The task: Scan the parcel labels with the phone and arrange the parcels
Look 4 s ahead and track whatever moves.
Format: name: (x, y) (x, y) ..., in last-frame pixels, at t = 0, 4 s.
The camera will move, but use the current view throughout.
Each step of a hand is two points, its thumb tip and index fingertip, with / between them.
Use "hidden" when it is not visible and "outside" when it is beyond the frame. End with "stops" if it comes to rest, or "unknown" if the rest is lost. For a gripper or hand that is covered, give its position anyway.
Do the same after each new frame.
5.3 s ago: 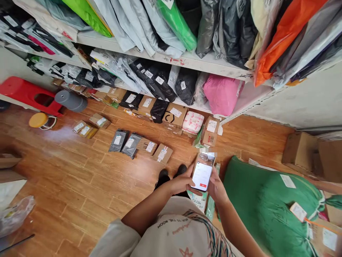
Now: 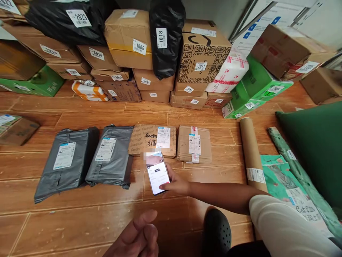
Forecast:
smartphone: (157, 172) (168, 189)
right hand: (159, 190)/(158, 163) (180, 209)/(162, 182)

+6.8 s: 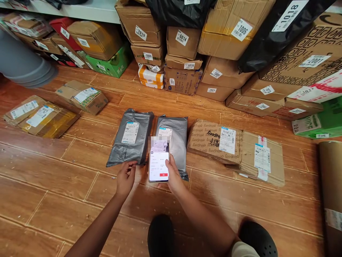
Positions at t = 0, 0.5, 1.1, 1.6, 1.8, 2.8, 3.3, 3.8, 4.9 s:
smartphone: (159, 160) (160, 160) (163, 159) (164, 161) (164, 162) (123, 153) (121, 153) (127, 158) hidden
left hand: (135, 165)/(137, 163) (136, 165)/(137, 163) (138, 165)/(139, 163) (134, 164)/(133, 160) (127, 156)/(114, 151) unknown
right hand: (164, 160)/(162, 153) (155, 180)/(163, 156) (157, 178)/(165, 154) (165, 180)/(167, 154) (166, 182)/(168, 156) (129, 151)/(127, 148) (128, 150)/(126, 149) (128, 175)/(131, 152) unknown

